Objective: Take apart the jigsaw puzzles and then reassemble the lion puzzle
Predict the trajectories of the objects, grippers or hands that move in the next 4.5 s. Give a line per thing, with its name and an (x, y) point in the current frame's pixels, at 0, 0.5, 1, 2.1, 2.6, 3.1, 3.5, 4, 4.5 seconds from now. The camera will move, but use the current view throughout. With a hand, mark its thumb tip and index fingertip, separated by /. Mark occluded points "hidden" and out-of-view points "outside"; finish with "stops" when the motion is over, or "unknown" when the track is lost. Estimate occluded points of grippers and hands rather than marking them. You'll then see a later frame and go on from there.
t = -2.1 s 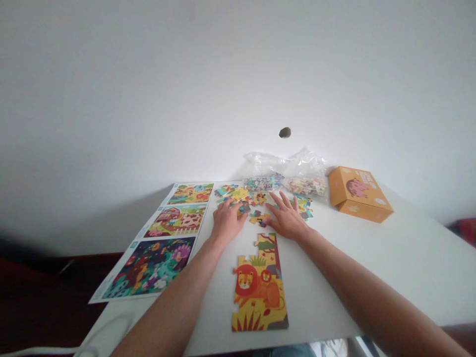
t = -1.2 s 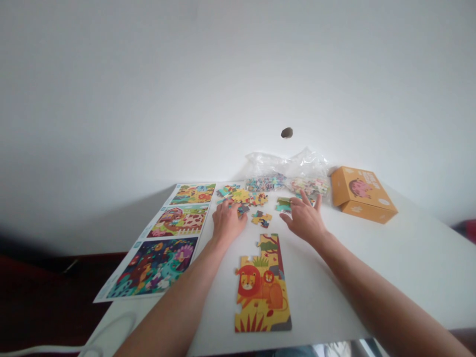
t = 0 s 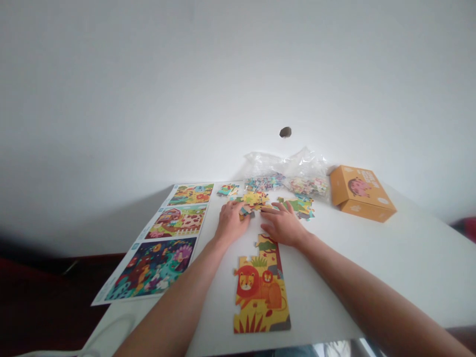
green treetop puzzle piece: (297, 205) (288, 206) (282, 206) (273, 208) (275, 207) (263, 205) (262, 206) (261, 206) (267, 207)
left hand: (247, 215)/(246, 203) (245, 214)/(235, 202) (249, 217)/(241, 202) (256, 225)/(262, 215) (253, 221)/(256, 212) (261, 219)/(255, 192) (256, 214)/(252, 191) (255, 213)/(254, 195) (254, 211)/(256, 198)
right hand: (263, 225)/(260, 217) (299, 204)/(296, 203) (291, 206)/(290, 203) (278, 212)/(277, 200) (281, 212)/(277, 197) (272, 215)/(272, 194) (270, 216)/(270, 195) (274, 213)/(273, 192) (275, 206)/(275, 196)

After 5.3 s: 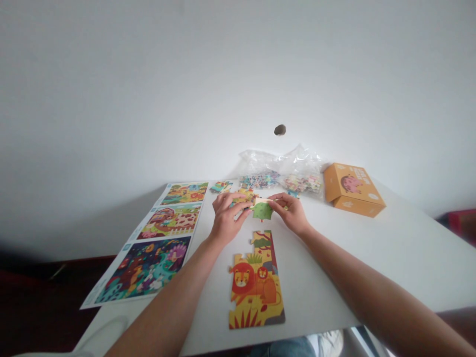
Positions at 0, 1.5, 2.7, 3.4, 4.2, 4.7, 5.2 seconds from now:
green treetop puzzle piece: (262, 211) (262, 223) stops
left hand: (249, 209)/(251, 205) (258, 239)/(261, 231) (257, 239)/(261, 235) (257, 239)/(261, 234) (260, 254)/(262, 235) (253, 264)/(263, 235) (257, 262)/(267, 232)
right hand: (270, 203)/(269, 201) (266, 213)/(266, 212) (266, 215)/(266, 214) (273, 220)/(262, 218) (268, 226)/(262, 224) (269, 227)/(264, 226) (271, 226)/(267, 225)

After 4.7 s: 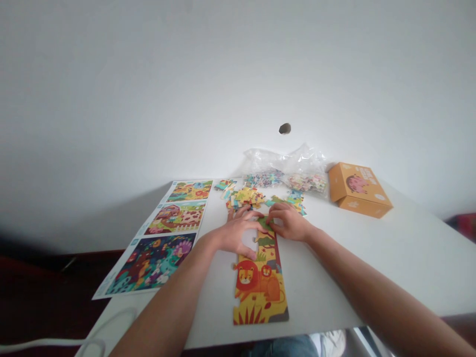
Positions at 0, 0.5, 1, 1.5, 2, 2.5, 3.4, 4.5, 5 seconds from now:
assembled lion puzzle section: (262, 281) (265, 280) (270, 280) (273, 280) stops
yellow patterned puzzle piece: (245, 194) (245, 194) (245, 194) (245, 194) (245, 196) (249, 194) (256, 196) (264, 194) (273, 192)
left hand: (256, 262)/(267, 233) (260, 260)/(270, 231) (265, 260)/(276, 231) (267, 261)/(277, 232) (249, 210)/(244, 192) (252, 206)/(246, 195) (240, 205)/(248, 195) (238, 204)/(242, 198) (246, 208)/(254, 196)
right hand: (272, 226)/(267, 225) (274, 225)/(270, 224) (280, 220)/(274, 221) (283, 218)/(274, 222) (290, 206)/(282, 206) (287, 201)/(283, 201) (274, 204)/(273, 199) (272, 202)/(270, 205) (266, 210)/(263, 204)

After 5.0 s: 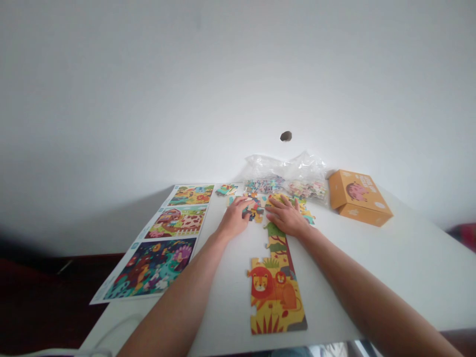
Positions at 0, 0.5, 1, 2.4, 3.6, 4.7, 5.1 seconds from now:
green and yellow puzzle piece: hidden hidden hidden (280, 206) (265, 206) (256, 210) (254, 211)
left hand: (248, 213)/(256, 201) (256, 217)/(260, 206) (255, 217)/(257, 208) (252, 215)/(256, 205) (260, 221)/(267, 211) (256, 217)/(256, 214) (250, 215)/(253, 214)
right hand: (267, 216)/(264, 210) (278, 210)/(274, 205) (276, 210)/(274, 205) (280, 210)/(279, 200) (273, 213)/(270, 199) (275, 213)/(272, 211) (280, 210)/(275, 208)

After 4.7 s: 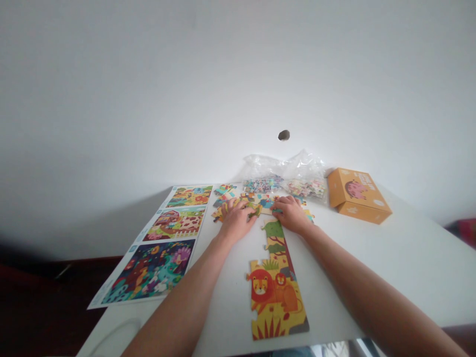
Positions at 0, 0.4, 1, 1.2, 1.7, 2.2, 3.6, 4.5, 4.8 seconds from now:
left hand: (256, 217)/(256, 213) (250, 215)/(252, 213) (260, 222)/(263, 215) (258, 220)/(260, 214) (239, 215)/(247, 209) (252, 215)/(251, 209) (247, 214)/(252, 211) (246, 214)/(249, 202) (250, 213)/(261, 201)
right hand: (275, 212)/(271, 210) (280, 209)/(275, 208) (276, 209)/(273, 203) (284, 206)/(282, 206) (280, 212)/(272, 206) (280, 211)/(274, 205) (293, 205)/(292, 201) (281, 205)/(281, 206) (268, 215)/(264, 198)

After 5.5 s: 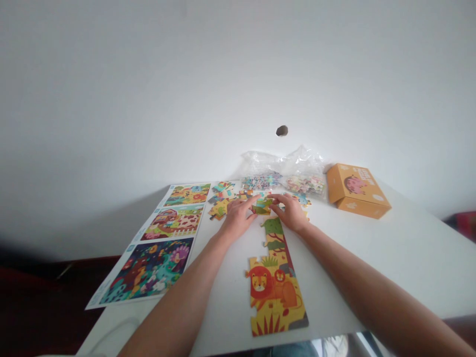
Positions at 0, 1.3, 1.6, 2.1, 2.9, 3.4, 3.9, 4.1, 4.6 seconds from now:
green and yellow puzzle piece: (261, 207) (253, 206) (253, 206) (251, 209) (256, 210) (258, 208) stops
left hand: (254, 214)/(260, 196) (246, 213)/(250, 194) (245, 213)/(249, 194) (242, 209)/(241, 200) (241, 208)/(240, 203) (242, 209)/(242, 202) (238, 207)/(230, 197) (238, 206)/(230, 194) (220, 205)/(220, 193)
right hand: (273, 205)/(268, 197) (274, 219)/(271, 198) (274, 218)/(271, 198) (274, 218)/(268, 202) (267, 216)/(261, 211) (268, 213)/(263, 208) (269, 212)/(263, 209) (271, 209)/(265, 207) (272, 209)/(268, 206)

